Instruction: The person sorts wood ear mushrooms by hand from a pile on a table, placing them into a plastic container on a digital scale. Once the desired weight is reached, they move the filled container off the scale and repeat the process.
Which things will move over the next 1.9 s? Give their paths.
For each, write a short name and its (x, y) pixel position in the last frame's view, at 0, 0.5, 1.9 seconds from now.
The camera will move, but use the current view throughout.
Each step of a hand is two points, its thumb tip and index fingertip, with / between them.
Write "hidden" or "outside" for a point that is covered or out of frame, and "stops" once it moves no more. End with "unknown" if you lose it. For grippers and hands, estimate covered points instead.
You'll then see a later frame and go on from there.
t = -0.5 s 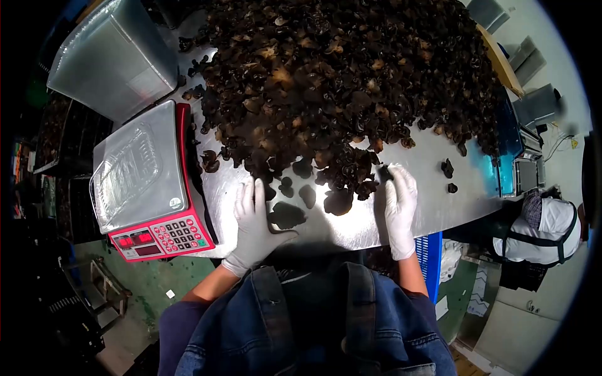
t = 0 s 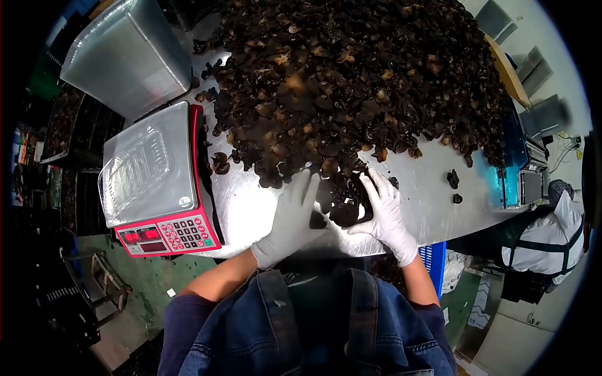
handful of dark wood ear mushrooms: (341, 202) (343, 201) (129, 172)
left hand: (326, 228)/(316, 175) (336, 220)/(333, 173) (132, 192)/(115, 165)
right hand: (347, 229)/(363, 176) (349, 218)/(349, 182) (133, 177)/(119, 151)

